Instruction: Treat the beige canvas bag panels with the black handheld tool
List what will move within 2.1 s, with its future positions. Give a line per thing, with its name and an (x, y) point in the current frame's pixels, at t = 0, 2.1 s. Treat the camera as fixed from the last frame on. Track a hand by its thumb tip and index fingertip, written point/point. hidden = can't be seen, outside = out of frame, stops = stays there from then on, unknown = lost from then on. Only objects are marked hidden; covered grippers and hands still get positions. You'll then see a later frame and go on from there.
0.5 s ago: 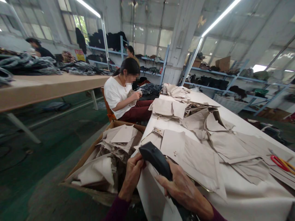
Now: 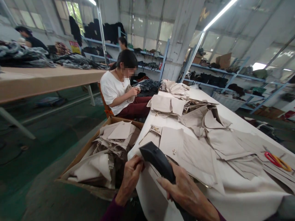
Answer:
black handheld tool with hose: (158, 161) (188, 131)
beige canvas bag panel: (148, 140) (166, 155)
left hand: (144, 163)/(145, 169) (163, 124)/(165, 129)
right hand: (161, 177)/(161, 171) (184, 142)/(185, 148)

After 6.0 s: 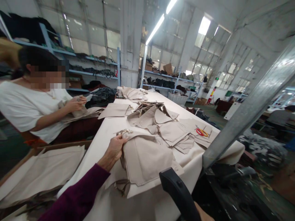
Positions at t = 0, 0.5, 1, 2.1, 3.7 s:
black handheld tool with hose: hidden hidden (182, 206) (158, 174) (141, 144)
beige canvas bag panel: (147, 157) (143, 122) (143, 152) (140, 148) (131, 153)
left hand: (132, 138)/(130, 134) (138, 136)/(143, 138) (135, 176)/(139, 178) (135, 178)/(141, 178) (120, 154)/(122, 158)

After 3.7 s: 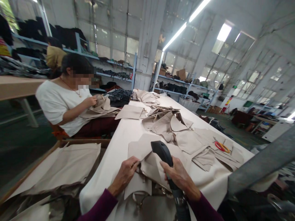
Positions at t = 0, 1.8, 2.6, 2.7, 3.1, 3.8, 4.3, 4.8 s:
black handheld tool with hose: (164, 154) hidden hidden hidden outside (200, 192) (223, 182) (204, 204)
beige canvas bag panel: (150, 161) hidden (139, 117) stops
beige canvas bag panel: (143, 193) (143, 193) (160, 171) (160, 169) (160, 169) (160, 169) (160, 169) (162, 168)

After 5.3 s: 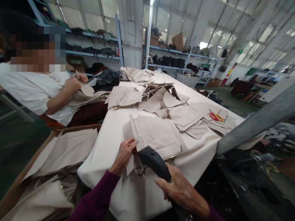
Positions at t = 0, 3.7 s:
beige canvas bag panel: (151, 136) (138, 138)
left hand: (138, 141)/(137, 145) (151, 158)/(156, 157)

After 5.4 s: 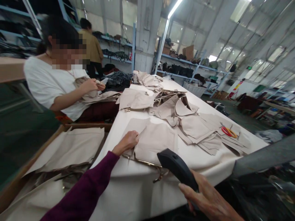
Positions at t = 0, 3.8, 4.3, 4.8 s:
black handheld tool with hose: (178, 169) hidden (172, 141) (169, 123)
beige canvas bag panel: hidden (160, 154) (156, 152) (155, 149)
left hand: (139, 138)/(136, 142) (158, 134)/(158, 131) (154, 132)/(157, 127) (155, 131)/(159, 125)

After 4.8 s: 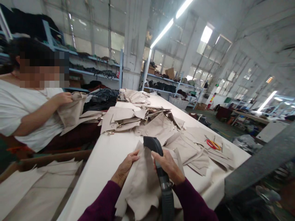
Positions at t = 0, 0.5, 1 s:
black handheld tool with hose: (155, 149) (157, 151) (201, 177)
beige canvas bag panel: (142, 181) (145, 184) (156, 188)
left hand: (141, 159)/(145, 149) (143, 162)/(147, 151) (148, 161)/(147, 154)
right hand: (153, 152)/(154, 161) (157, 155)/(159, 164) (201, 185)/(206, 196)

